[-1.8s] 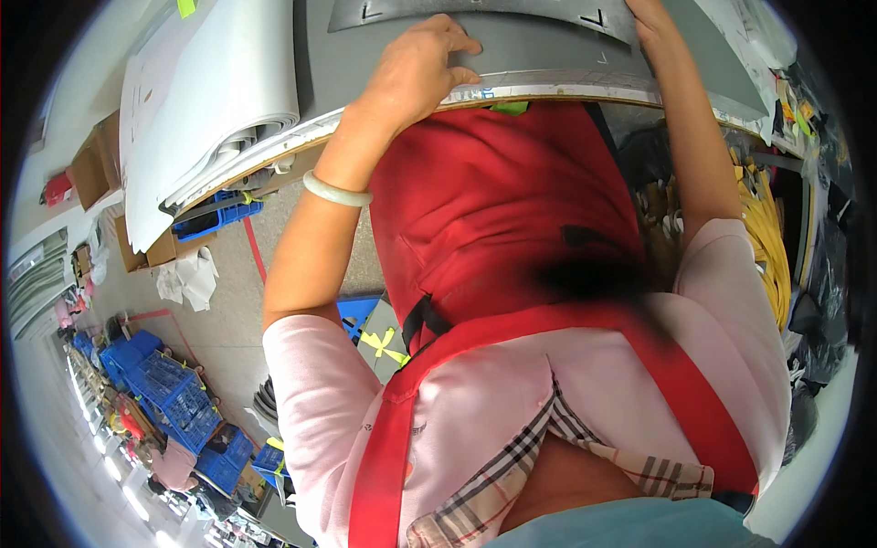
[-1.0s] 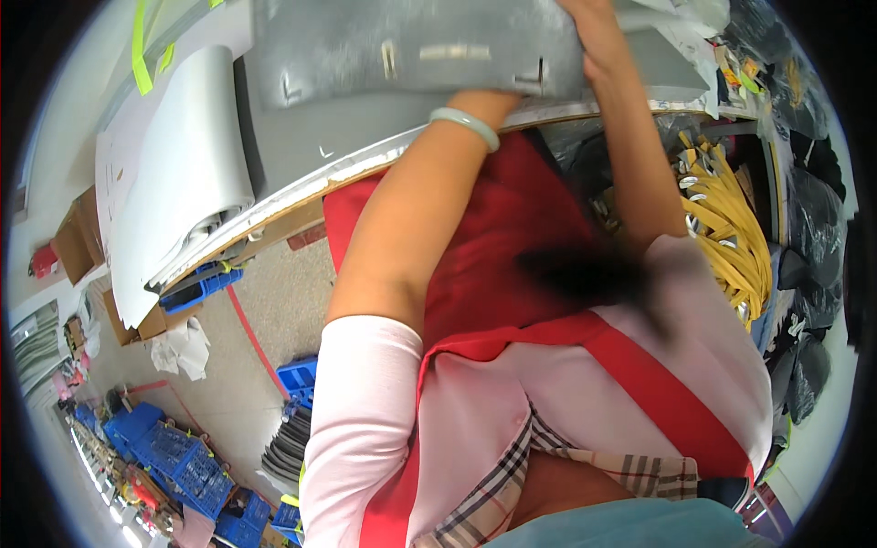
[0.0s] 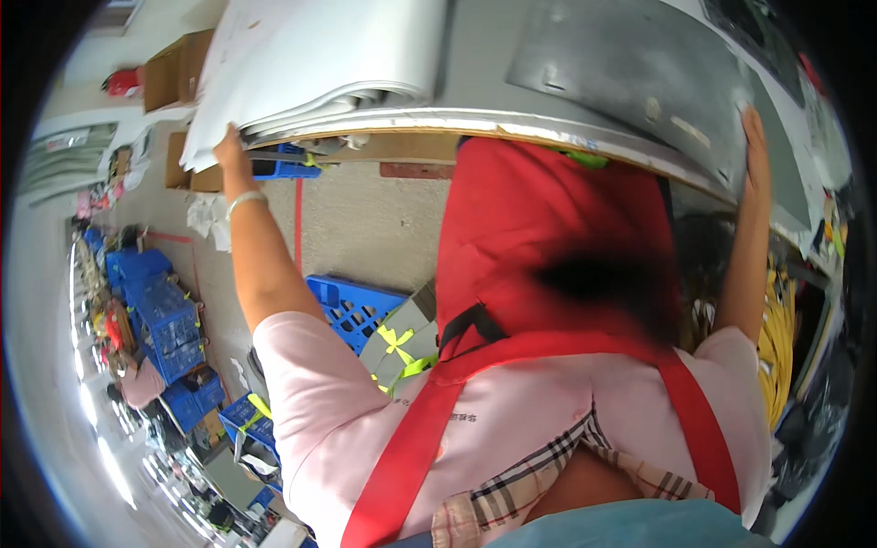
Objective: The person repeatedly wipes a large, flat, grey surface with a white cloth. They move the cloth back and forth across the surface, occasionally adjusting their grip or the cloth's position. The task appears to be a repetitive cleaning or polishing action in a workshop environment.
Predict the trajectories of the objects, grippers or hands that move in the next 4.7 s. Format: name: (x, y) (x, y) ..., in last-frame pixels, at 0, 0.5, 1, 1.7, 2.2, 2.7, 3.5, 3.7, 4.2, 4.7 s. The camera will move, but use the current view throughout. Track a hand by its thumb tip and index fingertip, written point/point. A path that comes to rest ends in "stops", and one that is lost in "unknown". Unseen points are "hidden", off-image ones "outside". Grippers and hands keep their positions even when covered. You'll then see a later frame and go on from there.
grey slotted marking template: (641, 71) (603, 80) (607, 93) (604, 92) (611, 84) (655, 101) (609, 75) stops
small white chalk piece: (747, 110) hidden hidden hidden hidden (712, 85) (688, 148) (703, 146) (704, 121) (684, 38)
grey sheet with white backing: (308, 48) (368, 42) stops
left hand: (245, 114)/(235, 127) (522, 94)/(517, 76) (529, 112)/(531, 95) (529, 113)/(533, 102) (529, 113)/(531, 100) (646, 98)/(638, 95) (644, 89)/(647, 70) (644, 91)/(647, 72) (645, 92)/(645, 71) (644, 97)/(650, 79)
right hand: (747, 110)/(743, 103) (704, 71)/(707, 77) (710, 78)/(713, 83) (710, 83)/(712, 84) (705, 80)/(709, 81) (714, 87)/(718, 92) (694, 148)/(697, 146) (707, 151)/(709, 154) (708, 118)/(708, 122) (685, 36)/(688, 40)

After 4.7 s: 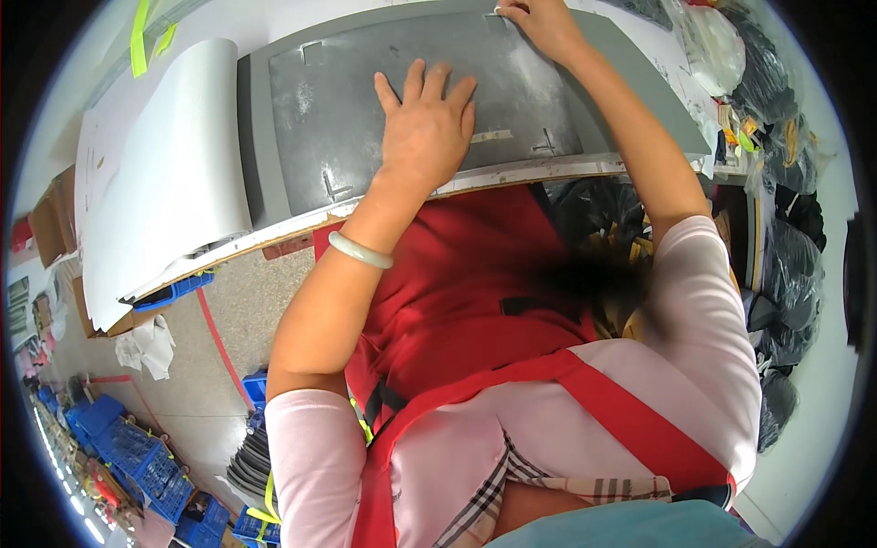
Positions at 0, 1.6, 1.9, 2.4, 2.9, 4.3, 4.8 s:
small white chalk piece: (497, 11) (314, 40) (325, 40) (330, 90) (348, 181) (534, 38) (534, 38)
left hand: (466, 106)/(468, 81) (477, 104)/(470, 76) (479, 102)/(468, 75) (484, 106)/(471, 73) (487, 105)/(478, 70) (469, 96)/(463, 74) (494, 116)/(498, 86)
right hand: (498, 9)/(503, 11) (316, 40)/(325, 37) (324, 31)/(327, 35) (327, 83)/(336, 85) (341, 146)/(351, 132) (539, 35)/(537, 33) (538, 40)/(529, 35)

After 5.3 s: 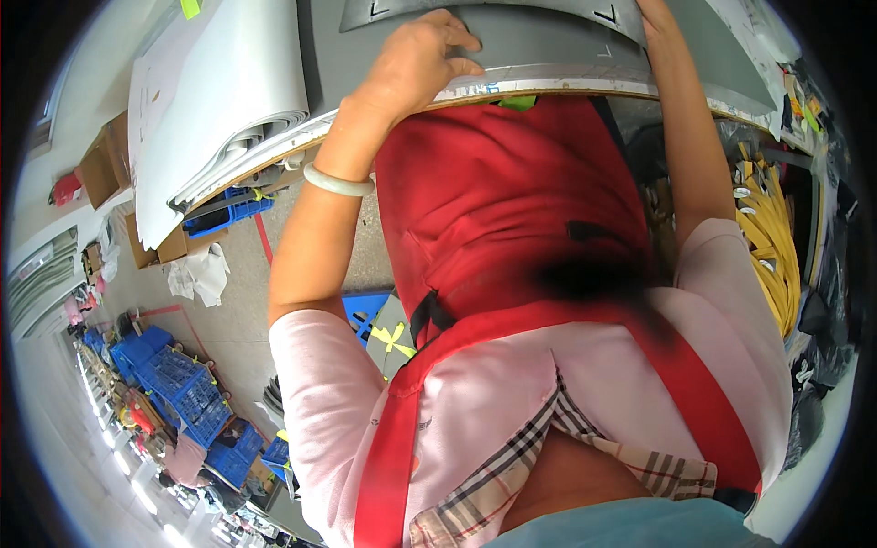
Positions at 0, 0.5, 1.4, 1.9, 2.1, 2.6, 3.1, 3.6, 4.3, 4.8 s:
grey slotted marking template: (493, 4) (489, 12) (485, 13) (481, 9) outside outside outside outside (497, 17) (497, 35)
grey sheet with white backing: (521, 38) (518, 43) (510, 45) (510, 45) (515, 41) (716, 61) (450, 8) (237, 91) (226, 82) (226, 82)
left hand: (475, 67)/(470, 45) (467, 66)/(462, 52) (448, 67)/(455, 55) (452, 73)/(464, 57) (460, 69)/(480, 50) (623, 48)/(628, 38) outside (157, 176)/(168, 185) (398, 58)/(385, 41) (409, 85)/(395, 72)
right hand: outside outside outside outside outside outside (701, 26)/(680, 12) (699, 19)/(683, 12) outside outside

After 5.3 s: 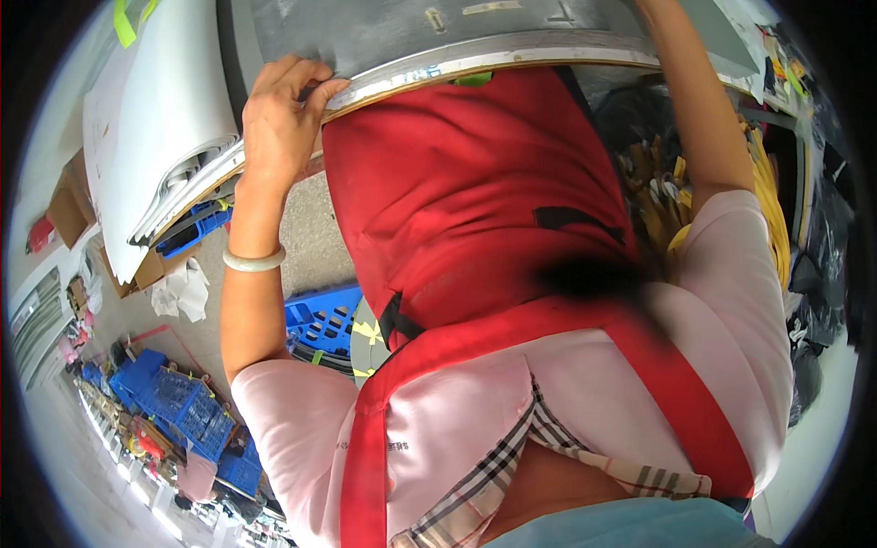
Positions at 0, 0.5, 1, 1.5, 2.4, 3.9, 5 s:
grey slotted marking template: (428, 14) (420, 1) (447, 4) outside stops
small white chalk piece: hidden hidden hidden outside (571, 9) outside outside
left hand: (338, 83)/(321, 76) (338, 84)/(322, 77) (420, 26)/(410, 13) outside outside outside outside
right hand: outside outside outside outside (573, 10)/(582, 14) outside outside

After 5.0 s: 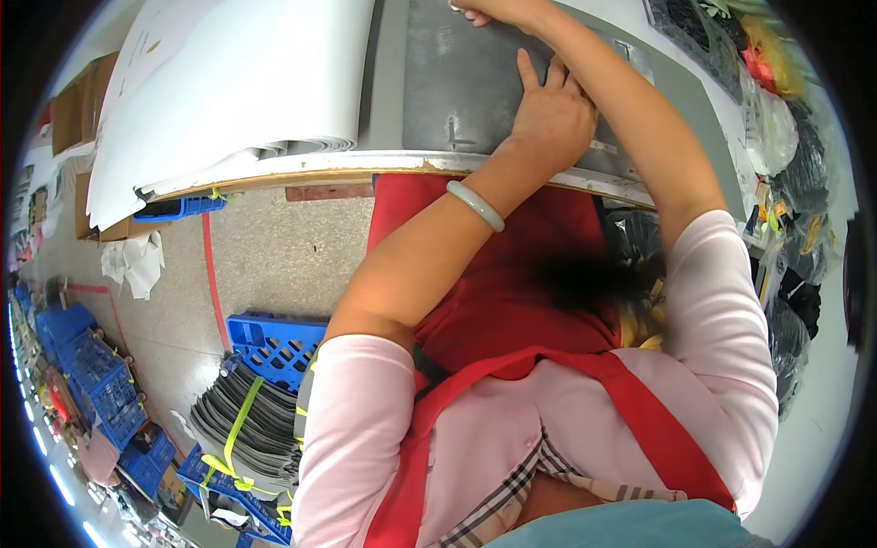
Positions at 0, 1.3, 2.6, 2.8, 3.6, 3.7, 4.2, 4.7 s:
grey slotted marking template: (537, 79) (537, 79) (525, 77) (521, 79) (547, 77) (557, 64) (581, 76) (537, 90)
small white chalk piece: (455, 7) (457, 132) hidden hidden (710, 117) (696, 117) (689, 120) hidden
grey sheet with white backing: (562, 88) (562, 88) (558, 133) (554, 132) (521, 135) (464, 104) (243, 63) (242, 57)
left hand: (594, 113)/(589, 74) (593, 119)/(592, 84) (525, 150)/(535, 130) (523, 143)/(530, 127) (577, 33)/(566, 34) outside (131, 143)/(135, 153) (388, 87)/(390, 72)
right hand: outside (473, 114)/(489, 101) (651, 72)/(645, 67) (650, 72)/(645, 67) (707, 123)/(696, 102) (693, 119)/(683, 104) (689, 122)/(677, 110) (648, 87)/(647, 87)

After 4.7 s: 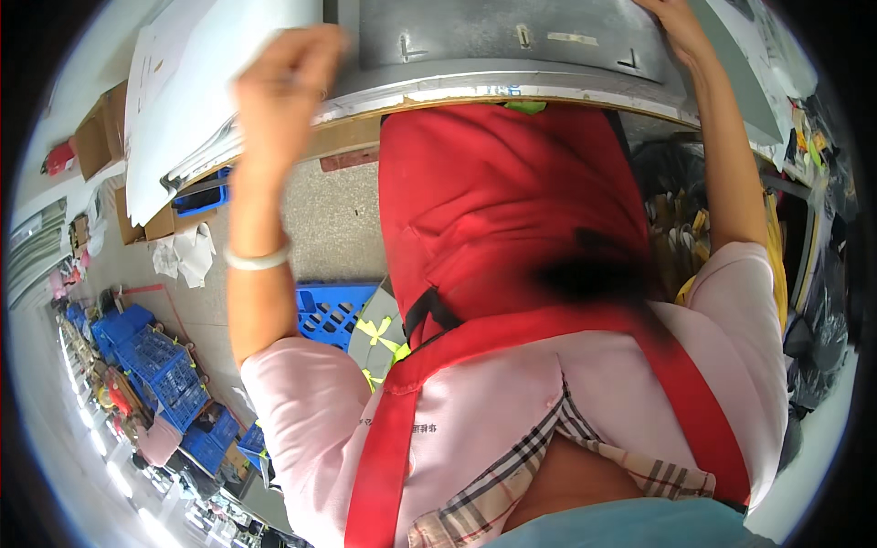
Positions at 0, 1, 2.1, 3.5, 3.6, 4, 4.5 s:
grey slotted marking template: (518, 19) (508, 42) (494, 26) (499, 22) stops
small white chalk piece: hidden hidden hidden (627, 67) (634, 51) (625, 17) outside
left hand: (332, 47)/(333, 35) (426, 81)/(417, 67) (418, 81)/(411, 68) (548, 14)/outside (550, 12)/outside (549, 13)/outside (551, 20)/outside
right hand: outside outside outside (632, 63)/(636, 71) (634, 58)/(639, 67) (628, 19)/(631, 24) outside

